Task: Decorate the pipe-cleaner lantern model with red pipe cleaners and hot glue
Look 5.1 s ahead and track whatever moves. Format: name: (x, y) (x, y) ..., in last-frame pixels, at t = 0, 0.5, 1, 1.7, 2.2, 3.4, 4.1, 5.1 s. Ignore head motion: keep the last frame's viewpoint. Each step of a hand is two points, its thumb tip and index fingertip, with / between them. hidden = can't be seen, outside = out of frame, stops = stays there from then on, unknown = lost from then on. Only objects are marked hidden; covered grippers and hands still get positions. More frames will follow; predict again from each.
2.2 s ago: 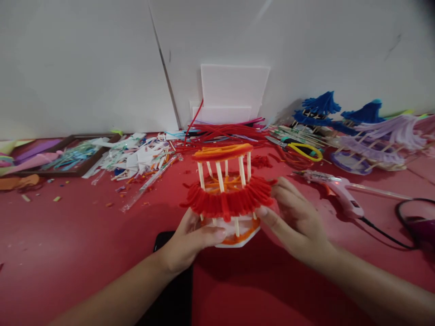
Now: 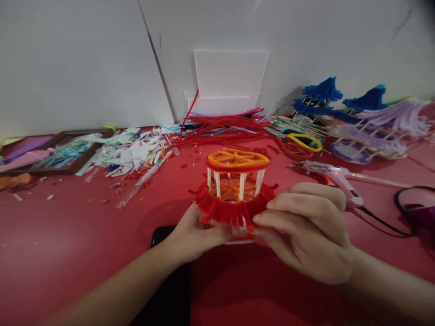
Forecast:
left hand: (245, 230)/(245, 208) (244, 227)/(243, 209) (241, 225)/(242, 206) (238, 225)/(236, 202) (240, 226)/(237, 201) (239, 230)/(230, 198) (237, 228)/(231, 197) (234, 224)/(227, 200)
right hand: (261, 215)/(258, 219) (267, 211)/(260, 218) (266, 211)/(264, 219) (266, 207)/(264, 215) (267, 208)/(263, 214) (265, 207)/(267, 216) (263, 206)/(263, 209) (264, 204)/(263, 209)

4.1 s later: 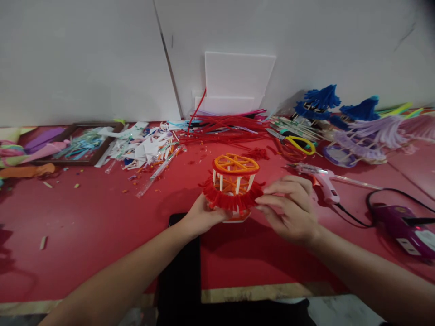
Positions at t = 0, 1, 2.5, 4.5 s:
left hand: (238, 215)/(234, 192) (236, 213)/(230, 194) (248, 226)/(246, 199) unknown
right hand: (259, 200)/(259, 203) (260, 199)/(259, 202) (262, 214)/(261, 216) (260, 210)/(255, 212)

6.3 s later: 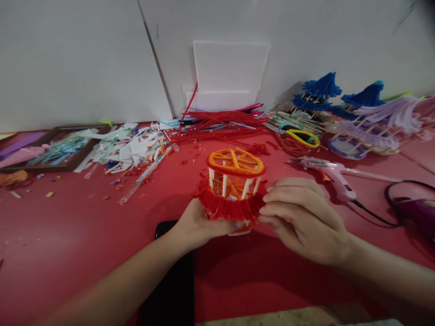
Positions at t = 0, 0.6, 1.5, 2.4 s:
right hand: (265, 210)/(263, 213) (266, 208)/(260, 211) (269, 203)/(262, 205) (271, 203)/(260, 206)

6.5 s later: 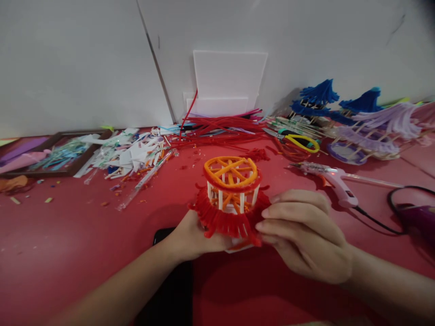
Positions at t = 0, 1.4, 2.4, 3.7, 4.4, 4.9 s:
right hand: (268, 226)/(261, 228) (276, 220)/(263, 224) (272, 209)/(270, 215) (263, 224)/(267, 226) (260, 226)/(262, 231) (258, 233)/(257, 237)

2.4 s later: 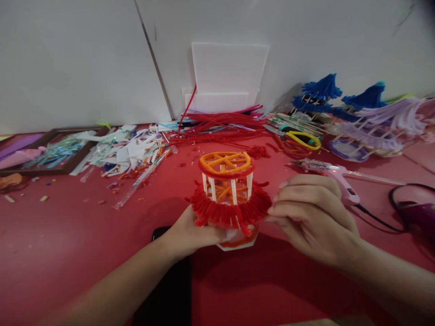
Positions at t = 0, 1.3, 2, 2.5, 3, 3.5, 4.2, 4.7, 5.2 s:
red and orange pipe-cleaner lantern model: (230, 199) (231, 204) (232, 205) (234, 207) (242, 206) (250, 205) (241, 204) (238, 201) (234, 196)
left hand: (243, 231)/(241, 203) (243, 247)/(247, 211) (246, 252)/(249, 208) unknown
right hand: (272, 207)/(270, 214) (263, 223)/(267, 225) (260, 225)/(261, 230) (258, 232)/(257, 236) (264, 239)/(264, 216) (279, 208)/(281, 218) (261, 230)/(263, 240) (261, 230)/(257, 237) (263, 220)/(259, 230)

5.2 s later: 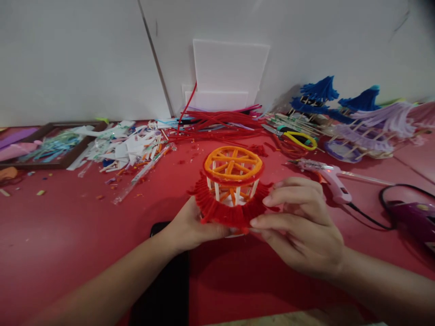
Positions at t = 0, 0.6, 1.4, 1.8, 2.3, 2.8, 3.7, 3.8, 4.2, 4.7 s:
red and orange pipe-cleaner lantern model: (232, 192) (229, 191) (230, 191) (229, 190) (228, 192) (227, 191) (226, 190) (226, 190) (224, 187) (233, 195)
left hand: (245, 234)/(246, 204) (243, 231)/(241, 205) (243, 231)/(243, 205) (242, 231)/(243, 199) (243, 233)/(246, 195) (243, 229)/(245, 194) (237, 226)/(240, 196) (237, 226)/(241, 196) (231, 217)/(233, 197) (231, 222)/(240, 201)
right hand: (259, 215)/(255, 224) (262, 214)/(257, 221) (264, 210)/(258, 217) (267, 211)/(259, 213) (266, 209)/(260, 213) (265, 210)/(258, 209) (267, 199)/(263, 207) (267, 199)/(263, 207) (279, 198)/(269, 184) (267, 201)/(268, 199)

